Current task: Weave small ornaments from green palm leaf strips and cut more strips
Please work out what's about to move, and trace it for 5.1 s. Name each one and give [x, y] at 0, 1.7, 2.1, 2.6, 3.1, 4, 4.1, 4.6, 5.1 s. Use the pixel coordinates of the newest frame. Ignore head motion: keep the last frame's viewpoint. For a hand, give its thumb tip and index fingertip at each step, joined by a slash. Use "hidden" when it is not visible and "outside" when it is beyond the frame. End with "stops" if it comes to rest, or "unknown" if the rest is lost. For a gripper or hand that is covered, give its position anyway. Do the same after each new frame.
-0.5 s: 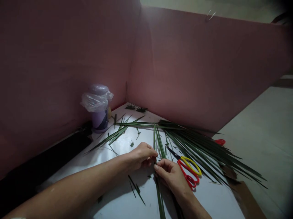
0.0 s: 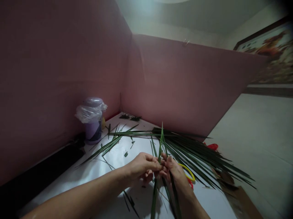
crossed green palm leaf strips: [159, 164] [160, 167] [161, 169] [162, 171] stops
long thin palm leaf strip: hidden hidden [184, 142] [209, 141] [197, 144] [212, 146] [211, 144] [202, 141] [223, 144]
left hand: [162, 168]/[158, 171] [161, 169]/[159, 174] [162, 173]/[161, 179] [162, 175]/[161, 181] [163, 176]/[161, 182] [163, 178]/[162, 183] [162, 178]/[162, 183] [164, 174]/[163, 179] [164, 178]/[159, 182]

